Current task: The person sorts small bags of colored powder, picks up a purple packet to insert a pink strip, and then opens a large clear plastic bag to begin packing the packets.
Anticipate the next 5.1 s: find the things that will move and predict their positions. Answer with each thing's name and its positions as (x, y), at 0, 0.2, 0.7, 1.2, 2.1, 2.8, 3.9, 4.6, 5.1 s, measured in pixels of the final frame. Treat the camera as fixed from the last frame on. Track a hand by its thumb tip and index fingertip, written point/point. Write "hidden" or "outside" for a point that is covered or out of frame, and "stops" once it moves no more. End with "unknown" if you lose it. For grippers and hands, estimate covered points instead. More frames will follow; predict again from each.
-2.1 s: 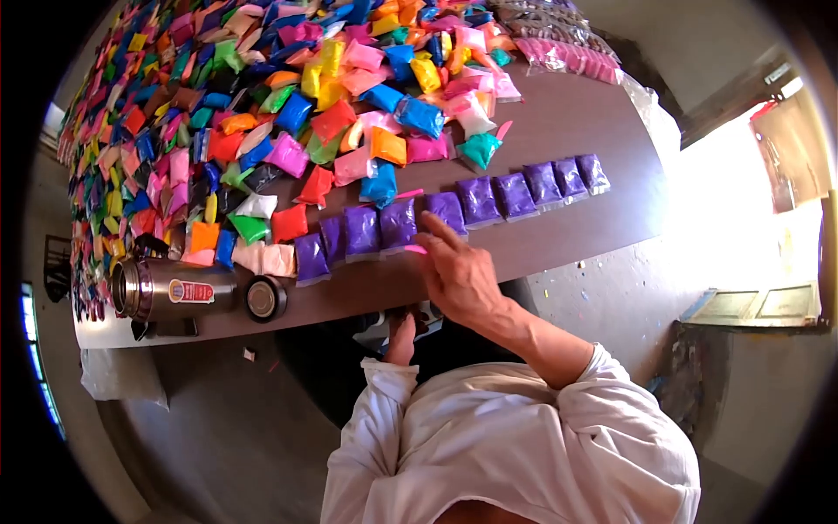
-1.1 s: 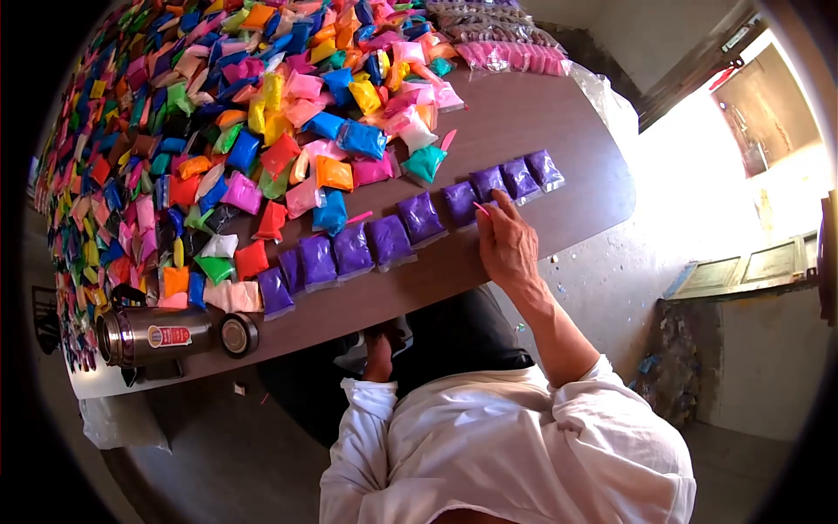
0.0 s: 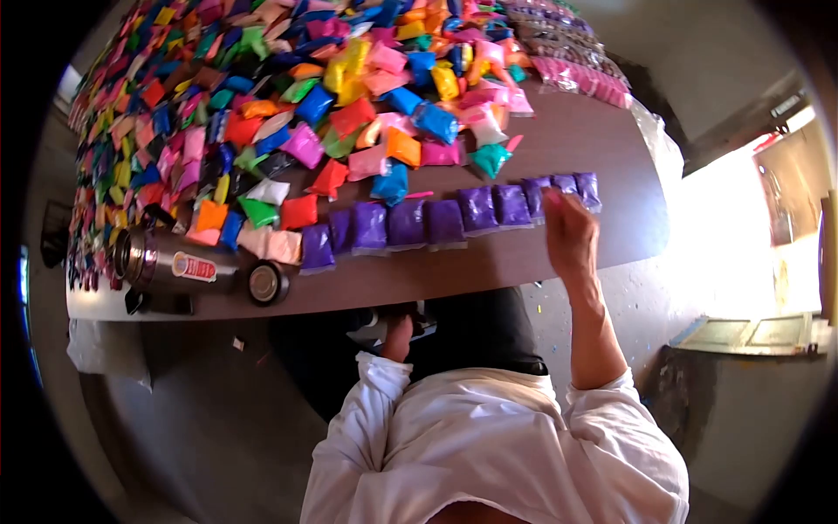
pink plastic strip: (551, 194) (410, 257) (381, 242) hidden hidden (488, 302) (511, 303) (530, 314) (530, 313)
purple packet: hidden hidden hidden hidden (428, 77) (464, 280) (483, 313) (507, 332) (505, 325)
left hand: (406, 300)/(414, 302) (409, 308)/(408, 301) (403, 300)/(406, 301) (404, 299)/(411, 305) (402, 299)/(409, 312) (443, 311)/(456, 338) (495, 328)/(498, 331) (514, 353)/(510, 354) (509, 346)/(504, 349)
right hand: (542, 203)/(541, 195) (423, 254)/(416, 229) (385, 250)/(376, 221) (430, 99)/(430, 100) (451, 65)/(458, 76) (492, 299)/(490, 293) (498, 315)/(490, 320) (508, 333)/(502, 338) (509, 332)/(501, 336)

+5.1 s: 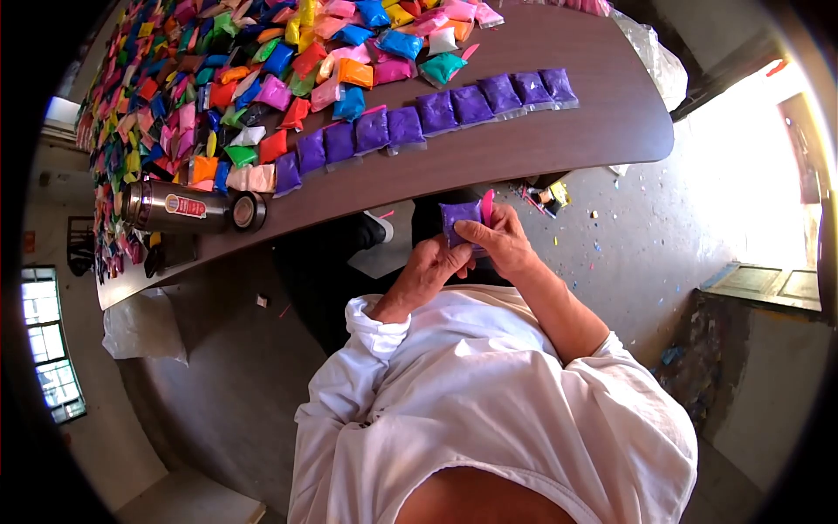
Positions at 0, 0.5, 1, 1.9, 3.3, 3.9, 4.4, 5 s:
pink plastic strip: (487, 206) (483, 208) (471, 211) (474, 205) (475, 204) (471, 203) (464, 210) (478, 208)
purple packet: (461, 221) (455, 222) (445, 219) (448, 224) (455, 232) (455, 230) (455, 237) (452, 236)
left hand: (466, 243)/(470, 252) (454, 242)/(464, 255) (444, 241)/(459, 251) (450, 245)/(461, 260) (452, 251)/(455, 274) (451, 251)/(456, 274) (432, 239)/(458, 257) (420, 232)/(454, 253)

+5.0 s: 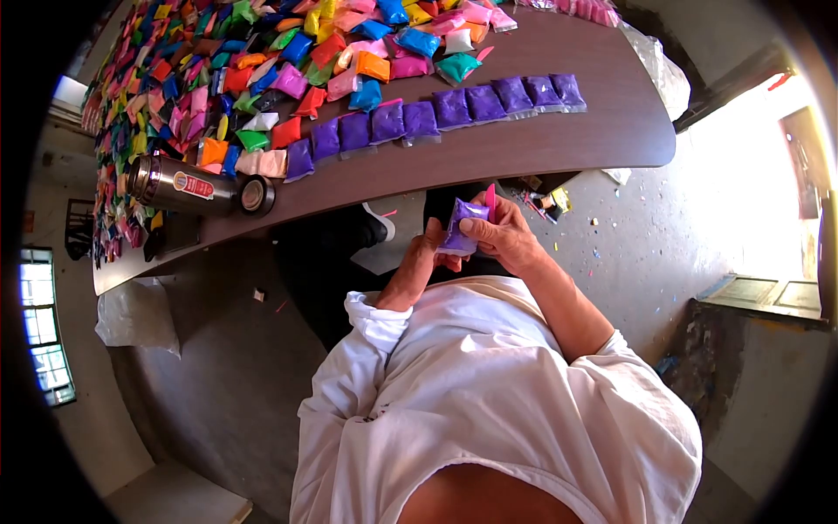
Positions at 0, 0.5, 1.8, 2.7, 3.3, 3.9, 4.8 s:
pink plastic strip: (491, 199) (482, 199) (474, 196) (488, 200) (485, 207) (488, 201) (480, 206)
left hand: (432, 221)/(463, 245) (448, 232)/(460, 254) (442, 227)/(453, 262) (453, 234)/(461, 267) (453, 231)/(459, 261) (456, 230)/(459, 259) (454, 230)/(461, 254)
right hand: (468, 224)/(467, 222) (469, 218)/(466, 220) (476, 212)/(453, 214) (468, 214)/(464, 216) (466, 221)/(459, 232) (469, 211)/(460, 216) (471, 202)/(455, 224)

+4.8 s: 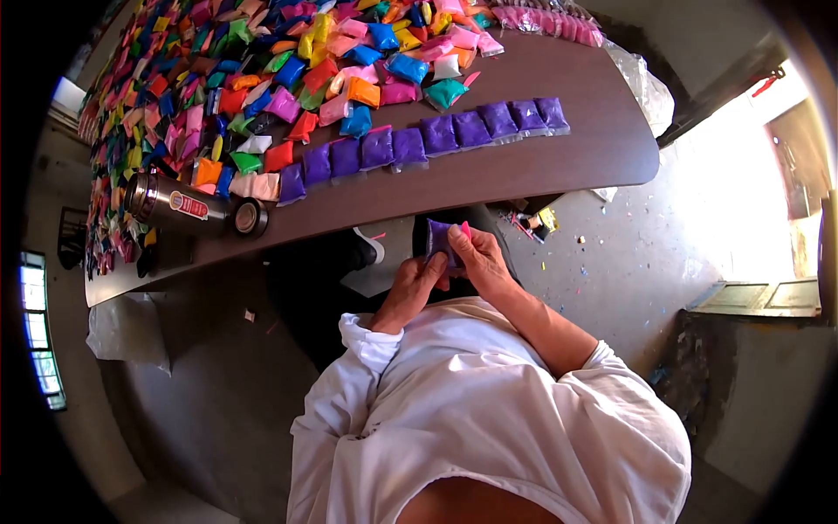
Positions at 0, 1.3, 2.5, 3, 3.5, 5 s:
pink plastic strip: (466, 231) (450, 183) (440, 183) (434, 198) (434, 194) (483, 214)
purple packet: (443, 242) (433, 206) (430, 204) (427, 204) (430, 201) (461, 232)
left hand: (442, 253)/(449, 277) (433, 209)/(436, 247) (431, 206)/(432, 246) (430, 208)/(430, 249) (432, 204)/(433, 244) (468, 247)/(467, 276)
right hand: (458, 226)/(442, 248) (464, 188)/(469, 185) (451, 186)/(458, 185) (447, 195)/(455, 191) (447, 193)/(456, 191) (468, 230)/(460, 231)

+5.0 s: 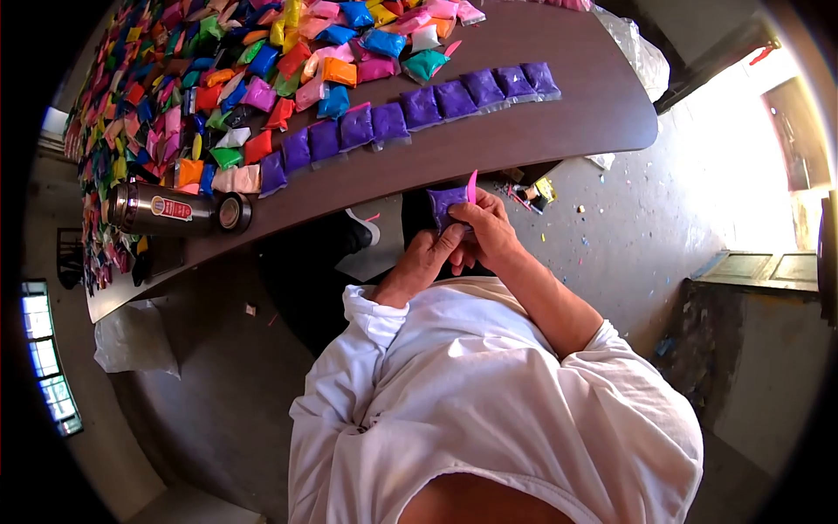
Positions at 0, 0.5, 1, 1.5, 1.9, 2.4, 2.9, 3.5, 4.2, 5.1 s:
pink plastic strip: (471, 187) (470, 189) (473, 195) (476, 196) (478, 199) (478, 202) (519, 171) (574, 60) (567, 53) hidden
purple packet: (449, 208) (447, 210) (450, 213) (451, 215) (453, 215) (454, 219) (497, 178) (564, 75) stops
left hand: (457, 223)/(459, 254) (460, 227)/(461, 257) (465, 231)/(467, 256) (465, 232)/(468, 260) (464, 233)/(469, 261) (467, 237)/(462, 270) (469, 241)/(457, 275) (389, 223)/(394, 246) (380, 235)/(389, 248) (376, 229)/(388, 240)
right hand: (456, 205)/(448, 207) (456, 207)/(446, 210) (460, 209)/(450, 218) (464, 207)/(454, 218) (465, 213)/(453, 222) (461, 216)/(453, 226) (507, 170)/(501, 174) (567, 63)/(575, 71) (562, 53)/(574, 62) (340, 13)/(356, 10)

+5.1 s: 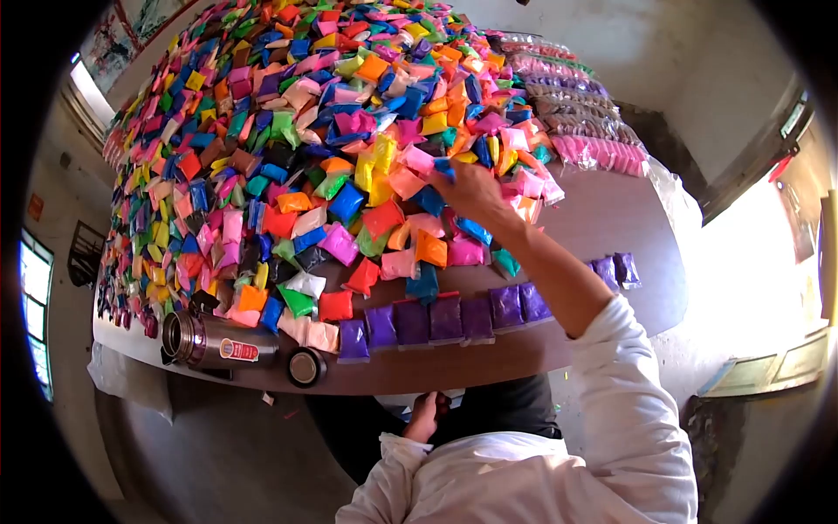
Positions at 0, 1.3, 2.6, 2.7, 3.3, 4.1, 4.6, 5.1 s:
pink plastic strip: hidden hidden (562, 103) (576, 124) (530, 378) (525, 413) (525, 417) (519, 417)
purple packet: hidden hidden (533, 105) (544, 129) (512, 404) (491, 425) stops
left hand: (432, 384)/(441, 395) (424, 389)/(433, 395) (429, 388)/(433, 395) (434, 386)/(437, 393) (458, 404)/(468, 425) (491, 428)/(493, 433) (464, 426)/(479, 437) (466, 428)/(480, 437)
right hand: (438, 177)/(452, 174) (513, 131)/(519, 136) (543, 110)/(539, 111) (555, 132)/(553, 139) (510, 404)/(506, 395) (503, 426)/(495, 430) (502, 431)/(502, 426) (497, 422)/(498, 427)

